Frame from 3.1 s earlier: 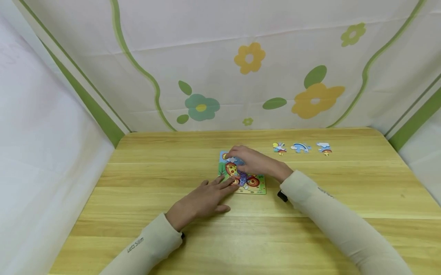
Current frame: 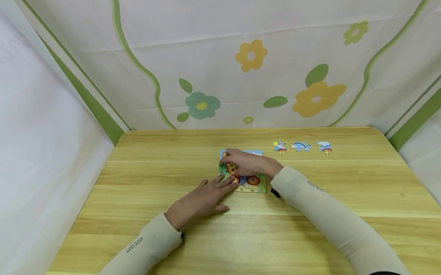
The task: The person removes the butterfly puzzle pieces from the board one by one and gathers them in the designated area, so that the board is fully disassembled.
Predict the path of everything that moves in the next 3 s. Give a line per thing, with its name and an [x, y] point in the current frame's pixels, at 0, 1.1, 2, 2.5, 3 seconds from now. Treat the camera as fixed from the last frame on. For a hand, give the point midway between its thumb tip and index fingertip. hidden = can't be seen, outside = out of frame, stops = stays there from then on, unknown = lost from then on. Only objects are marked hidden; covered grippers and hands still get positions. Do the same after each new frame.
puzzle piece with green tree and yellow wing: [229, 168] [229, 168] [230, 166] [233, 165] [246, 161]
right hand: [226, 171] [227, 170] [227, 170] [233, 166] [244, 161]

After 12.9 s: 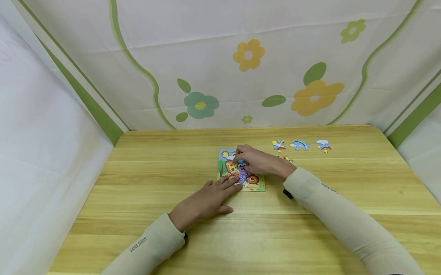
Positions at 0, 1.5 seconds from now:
puzzle piece with purple butterfly face: [243, 167] [256, 162]
right hand: [238, 167] [252, 161]

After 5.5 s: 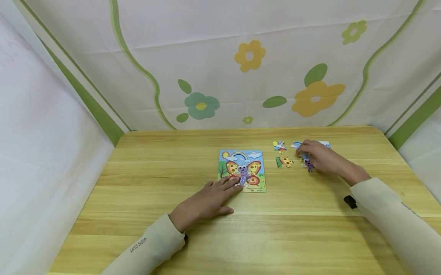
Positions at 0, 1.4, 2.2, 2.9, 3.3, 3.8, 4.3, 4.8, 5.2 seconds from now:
right hand: [304, 157] [252, 168] [248, 171] stops

